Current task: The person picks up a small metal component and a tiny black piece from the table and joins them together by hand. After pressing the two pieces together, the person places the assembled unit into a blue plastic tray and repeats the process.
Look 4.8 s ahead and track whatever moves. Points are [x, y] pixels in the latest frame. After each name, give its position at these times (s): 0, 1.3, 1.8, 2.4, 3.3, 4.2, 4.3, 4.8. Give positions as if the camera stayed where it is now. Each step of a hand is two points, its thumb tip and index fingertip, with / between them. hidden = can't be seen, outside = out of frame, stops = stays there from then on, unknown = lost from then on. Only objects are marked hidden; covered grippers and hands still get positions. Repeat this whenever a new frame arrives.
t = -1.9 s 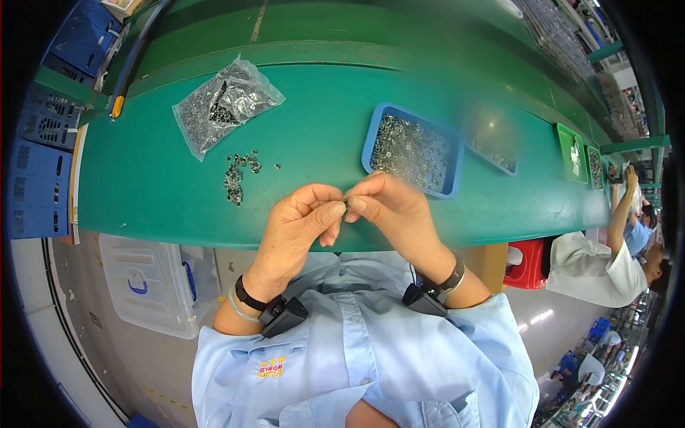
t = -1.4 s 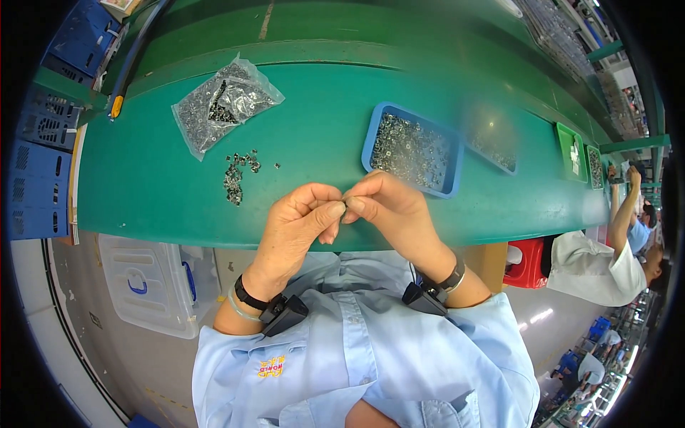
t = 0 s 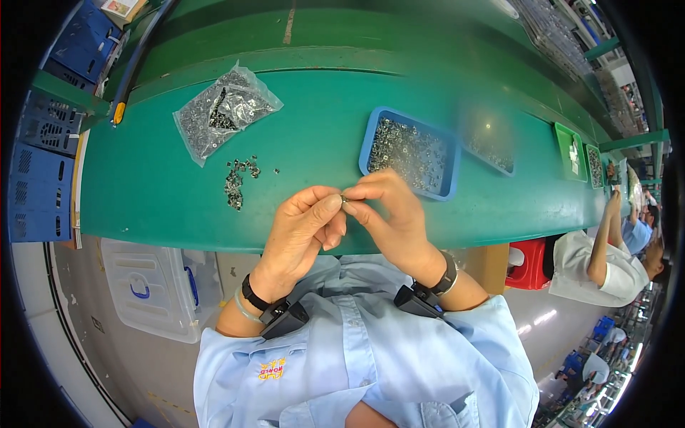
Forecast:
small dark metal component: hidden hidden hidden [290, 204] [324, 206] [339, 216] [341, 212] [343, 217]
left hand: [332, 196]/[343, 201] [330, 200]/[340, 204] [279, 180]/[293, 175] [251, 206]/[264, 200] [312, 203]/[323, 205] [327, 209]/[335, 208] [329, 206]/[337, 206] [324, 209]/[340, 212]
right hand: [348, 207]/[352, 196] [347, 214]/[352, 201] [389, 170]/[392, 161] [302, 209]/[299, 198] [332, 213]/[333, 201] unknown

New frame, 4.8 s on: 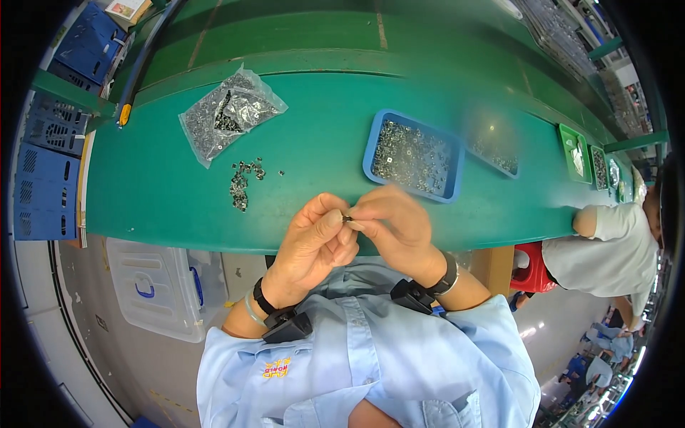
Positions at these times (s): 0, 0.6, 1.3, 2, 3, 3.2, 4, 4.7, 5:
small dark metal component: [347, 218] [348, 217] [353, 217] [350, 209] [350, 216] [349, 217] [376, 193] hidden hidden
small dark metal component: [281, 172] [281, 172] [281, 172] [281, 172] [281, 172] [281, 172] [281, 172] [279, 176] [286, 204]
left hand: [328, 210]/[344, 214] [337, 211]/[343, 222] [340, 212]/[349, 226] [332, 210]/[346, 219] [338, 215]/[345, 219] [339, 218]/[344, 220] [336, 214]/[349, 210] [263, 220]/[277, 214] [279, 203]/[296, 201]
right hand: [353, 222]/[356, 212] [353, 224]/[354, 217] [356, 222]/[358, 215] [353, 217]/[355, 209] [356, 223]/[358, 214] [355, 223]/[357, 214] [386, 194]/[386, 186] [295, 178]/[290, 169] [302, 208]/[297, 197]

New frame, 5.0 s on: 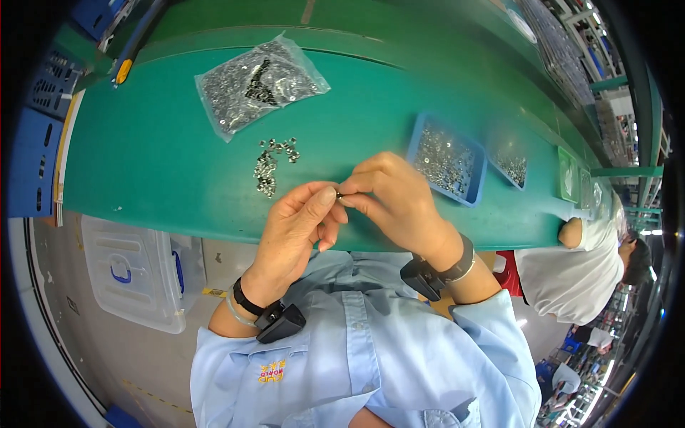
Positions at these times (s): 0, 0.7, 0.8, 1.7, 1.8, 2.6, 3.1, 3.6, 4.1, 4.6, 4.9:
small dark metal component: [338, 195] [402, 200] [405, 202] [400, 210] [403, 211] [406, 211] [413, 209] [408, 214] [398, 210] [405, 208] [409, 204]
left hand: [326, 192]/[341, 192] [382, 194]/[393, 206] [384, 193]/[395, 205] [387, 205]/[387, 214] [389, 205]/[391, 213] [392, 207]/[394, 211] [394, 205]/[401, 209] [390, 208]/[392, 211] [385, 202]/[385, 211] [391, 205]/[391, 211] [395, 202]/[397, 206]
right hand: [349, 200]/[350, 188] [398, 209]/[402, 197] [401, 210]/[406, 199] [391, 220]/[397, 209] [393, 219]/[399, 207] [394, 218]/[400, 207] [401, 214]/[410, 203] [399, 218]/[406, 208] [392, 215]/[397, 207] [395, 214]/[403, 206] [397, 209]/[401, 202]

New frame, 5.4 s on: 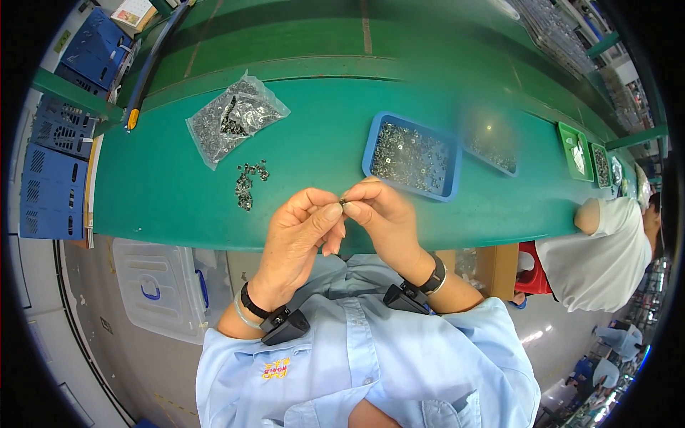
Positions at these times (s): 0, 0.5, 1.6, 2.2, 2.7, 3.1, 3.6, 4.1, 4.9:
small dark metal component: hidden hidden hidden [281, 179] [329, 201] [340, 202] [334, 202] [351, 208] [364, 208]
left hand: [333, 205]/[337, 207] [331, 206]/[338, 207] [287, 208]/[300, 194] [267, 198]/[281, 190] [316, 200]/[328, 204] [330, 197]/[341, 202] [327, 199]/[330, 208] [344, 199]/[350, 208] [347, 203]/[356, 208]
right hand: [348, 208]/[345, 199] [346, 210]/[346, 201] [358, 152]/[354, 141] [289, 181]/[284, 173] [334, 211]/[332, 196] [349, 208]/[349, 196] [347, 217]/[349, 207] [367, 218]/[367, 211] [366, 216]/[370, 208]

